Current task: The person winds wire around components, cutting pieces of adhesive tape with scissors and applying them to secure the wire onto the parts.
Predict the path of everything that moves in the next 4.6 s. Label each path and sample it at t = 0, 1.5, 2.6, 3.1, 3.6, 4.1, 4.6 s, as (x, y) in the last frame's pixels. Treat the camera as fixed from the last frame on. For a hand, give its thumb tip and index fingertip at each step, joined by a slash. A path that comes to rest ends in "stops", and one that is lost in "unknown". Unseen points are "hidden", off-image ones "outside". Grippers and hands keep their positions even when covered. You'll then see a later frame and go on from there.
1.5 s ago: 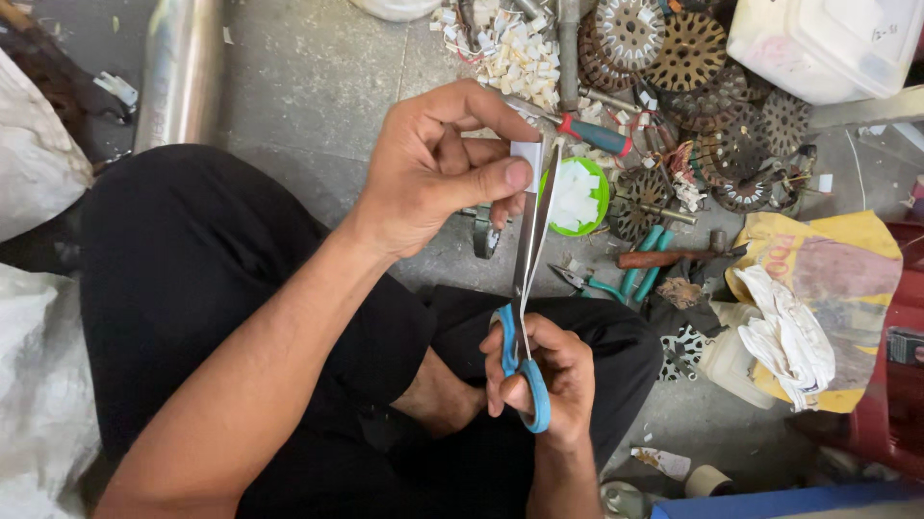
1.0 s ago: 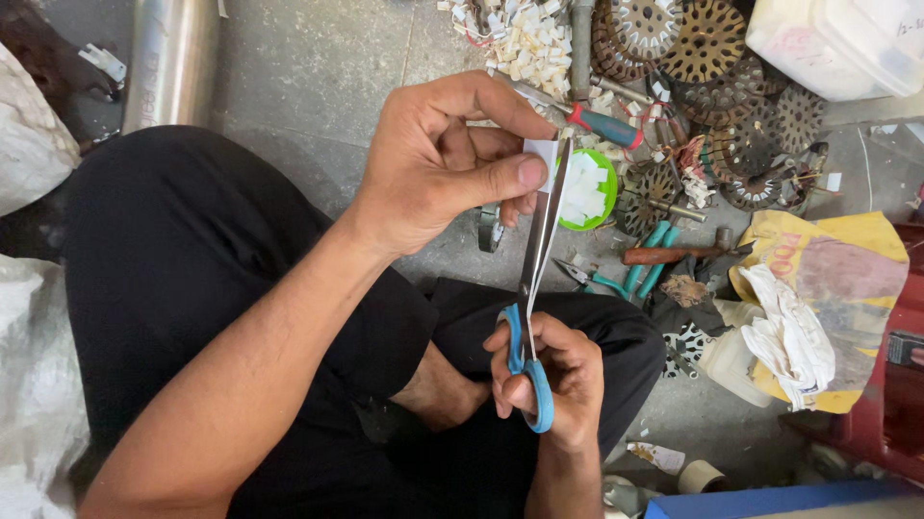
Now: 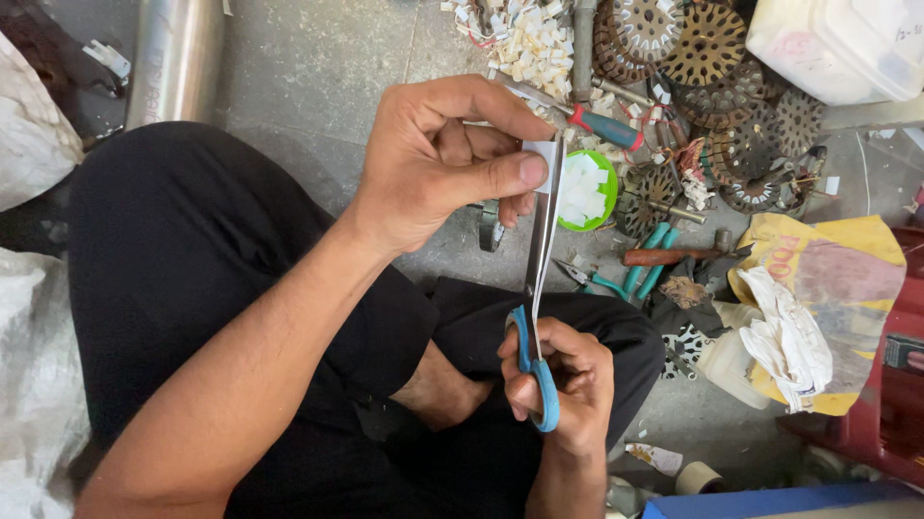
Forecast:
blue-handled scissors: (533, 300) (536, 240) (521, 210) (521, 210) (519, 226) (563, 231) (523, 297)
small white tape piece: (540, 163) (556, 179) (557, 228) (551, 235) (554, 197) (538, 180) (536, 161)
left hand: (532, 167)/(536, 145) (545, 187)/(552, 160) (546, 218)/(550, 214) (546, 242)/(556, 226) (550, 207)/(564, 180) (537, 188)/(545, 156) (533, 168)/(542, 135)
right hand: (518, 383)/(506, 349) (530, 254)/(549, 242) (558, 248)/(571, 239) (558, 245)/(567, 242) (501, 261)/(534, 247) (537, 271)/(548, 255) (520, 389)/(490, 339)

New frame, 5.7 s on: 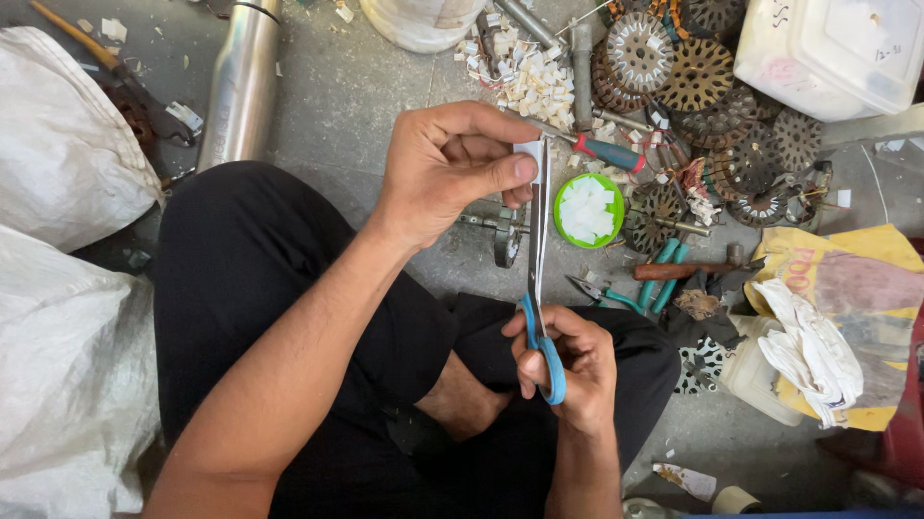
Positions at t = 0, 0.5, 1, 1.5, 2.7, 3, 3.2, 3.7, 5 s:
blue-handled scissors: (534, 288) (537, 290) (537, 292) (548, 259) (533, 231) stops
small white tape piece: (528, 160) (530, 160) (528, 162) (520, 169) (560, 251) (546, 267) (536, 277) (564, 261) (537, 227)
left hand: (526, 163)/(532, 137) (526, 164)/(532, 136) (523, 166)/(533, 138) (519, 180)/(531, 143) (557, 246)/(562, 238) (547, 252)/(557, 249) (544, 261)/(563, 255) (558, 263)/(563, 250) (512, 215)/(520, 185)
right hand: (525, 357)/(513, 328) (526, 358)/(518, 330) (524, 356)/(520, 334) (520, 292)/(538, 283) (566, 252)/(574, 251) (566, 282)/(575, 269) (556, 281)/(561, 274) (568, 270)/(575, 263) (535, 239)/(548, 222)

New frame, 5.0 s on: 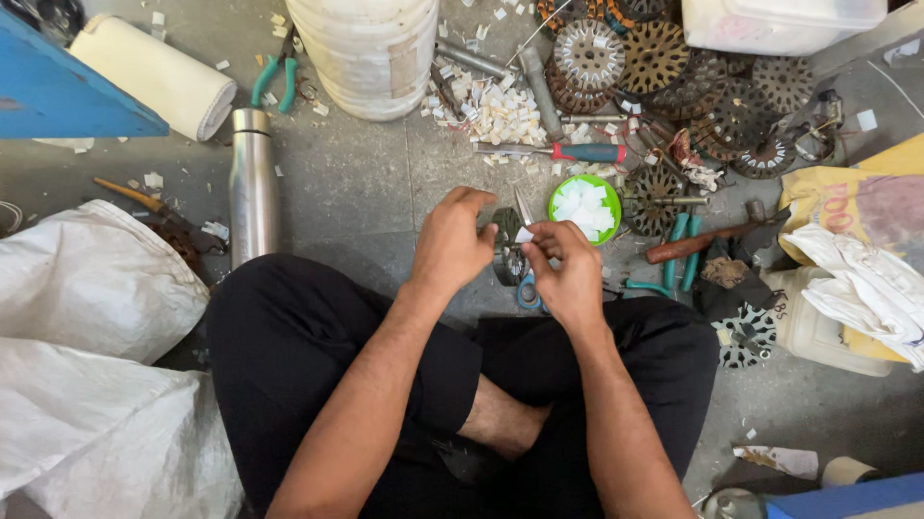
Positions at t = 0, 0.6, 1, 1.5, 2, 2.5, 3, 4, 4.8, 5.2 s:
small white tape piece: (524, 235) (516, 245) (512, 251) hidden hidden hidden hidden hidden hidden hidden
small white tape piece: hidden hidden hidden hidden hidden hidden (568, 208) (538, 224) (516, 213) (525, 218)
slotted motor stator on a shaft: (508, 247) (505, 263) (505, 261) (504, 266) (502, 260) (502, 247) (501, 249) stops
left hand: (496, 231)/(494, 204) (493, 245)/(494, 218) (492, 245)/(495, 224) (497, 252)/(495, 230) (501, 249)/(493, 229) (504, 231)/(492, 198) (523, 236)/(520, 213) (533, 229)/(531, 224) (507, 203)/(509, 200) (524, 224)/(523, 212)
right hand: (526, 246)/(532, 228) (514, 255)/(514, 245) (516, 258)/(519, 248) (511, 258)/(510, 256) (563, 207)/(575, 196) (571, 207)/(580, 203) (569, 208)/(575, 196) (545, 225)/(551, 220) (522, 237)/(528, 221) (536, 219)/(539, 217)

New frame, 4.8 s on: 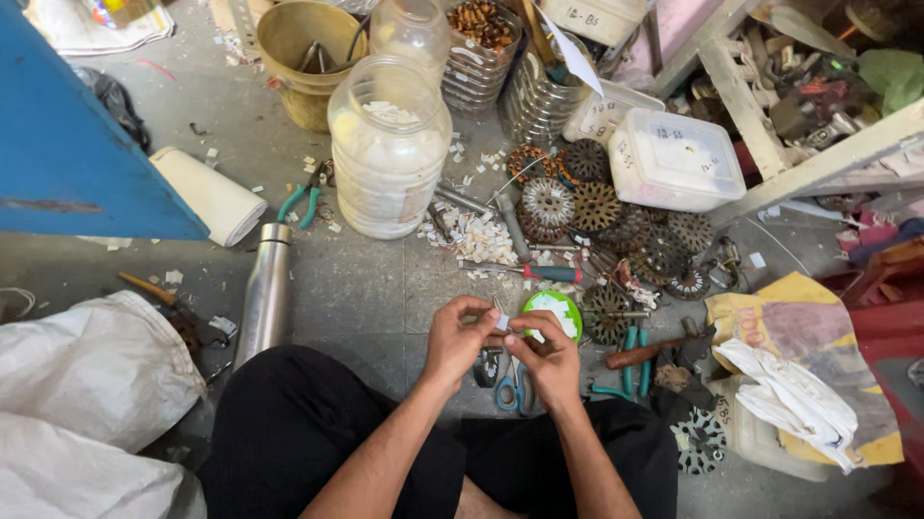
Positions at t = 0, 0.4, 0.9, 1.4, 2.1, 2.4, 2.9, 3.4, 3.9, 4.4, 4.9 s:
blue-handled scissors: (513, 360) (513, 360) (515, 358) (517, 358) (527, 352) (506, 389) (507, 382) (513, 388) stops
small white tape piece: (502, 321) (510, 325) (494, 316) (485, 298) (477, 291) (480, 299) stops
left hand: (495, 313)/(497, 311) (511, 329)/(509, 319) (493, 315)/(496, 304) (482, 299)/(483, 285) (476, 292)/(476, 279) (479, 301)/(480, 286) stops
right hand: (508, 341)/(513, 328) (518, 327)/(520, 325) (513, 364)/(529, 354) (521, 387)/(542, 368) (529, 390)/(512, 384) (520, 443)/(495, 429) (520, 433)/(500, 424) (515, 442)/(503, 425) (518, 446)/(508, 431) (522, 446)/(511, 433) (525, 447)/(518, 437)

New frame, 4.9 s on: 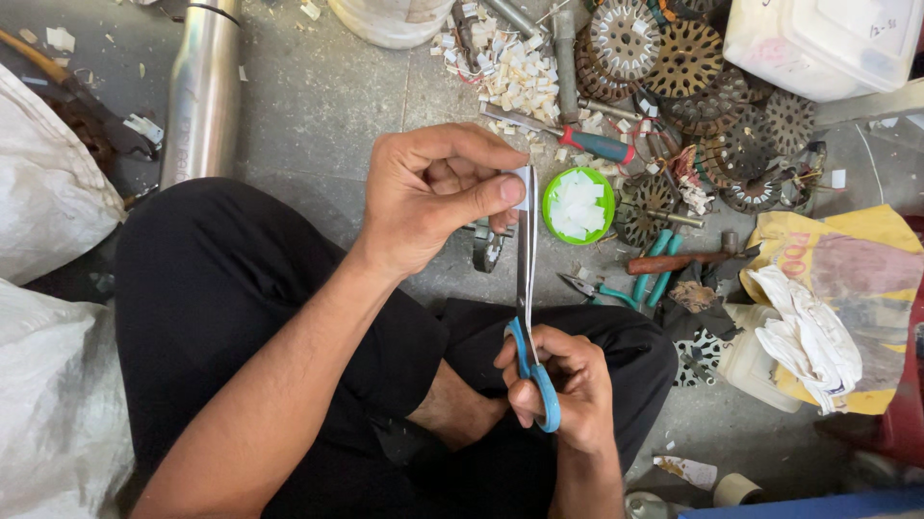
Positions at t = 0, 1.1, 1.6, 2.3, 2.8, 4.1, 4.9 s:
blue-handled scissors: (524, 311) (535, 287) (529, 303) (526, 310) (528, 311) (528, 225) (500, 189)
small white tape piece: (518, 187) (515, 171) (519, 180) (520, 185) (521, 184) (537, 219) (523, 234)
left hand: (514, 186)/(519, 163) (518, 179)/(530, 148) (516, 187)/(518, 162) (515, 190)/(518, 162) (517, 193)/(519, 165) (527, 210)/(533, 197) (516, 226)/(519, 217)
right hand: (515, 388)/(505, 361) (543, 362)/(510, 326) (526, 384)/(503, 346) (519, 384)/(500, 351) (525, 387)/(504, 356) (529, 258)/(536, 248) (533, 235)/(542, 228)

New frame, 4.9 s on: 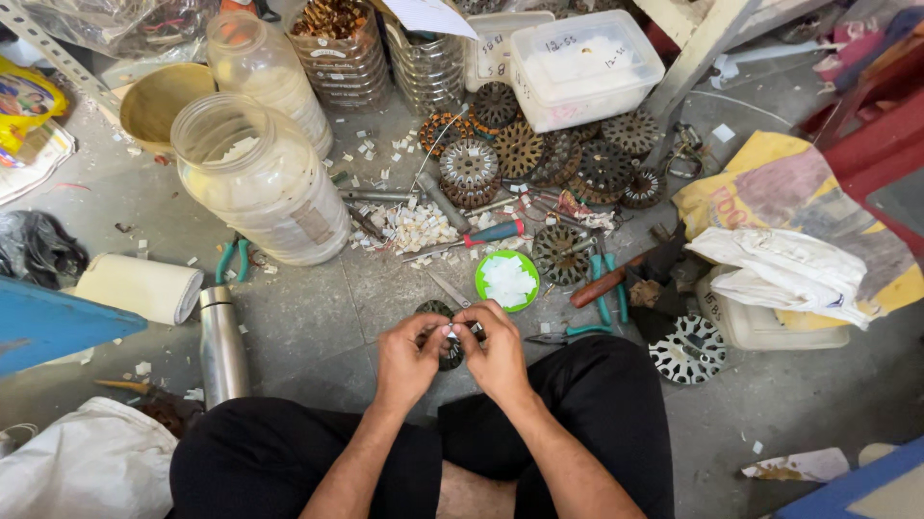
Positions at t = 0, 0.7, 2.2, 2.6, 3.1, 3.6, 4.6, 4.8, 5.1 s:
small white tape piece: (452, 330) (461, 332) (458, 340) (452, 343) (453, 339) (461, 342) (459, 346) (462, 350) (458, 336)
left hand: (446, 327)/(446, 320) (449, 334)/(445, 315) (444, 342)/(443, 335) (439, 338)/(441, 330) (444, 337)/(446, 333) (454, 342)/(451, 331) (450, 350)/(450, 344) (452, 352)/(451, 348) (447, 333)/(455, 334)
right hand: (458, 327)/(460, 319) (467, 337)/(466, 336) (465, 348)/(467, 337) (461, 349)/(464, 332) (465, 341)/(469, 335) (474, 343)/(472, 334) (467, 342)/(470, 343) (469, 344)/(473, 347) (456, 353)/(461, 339)

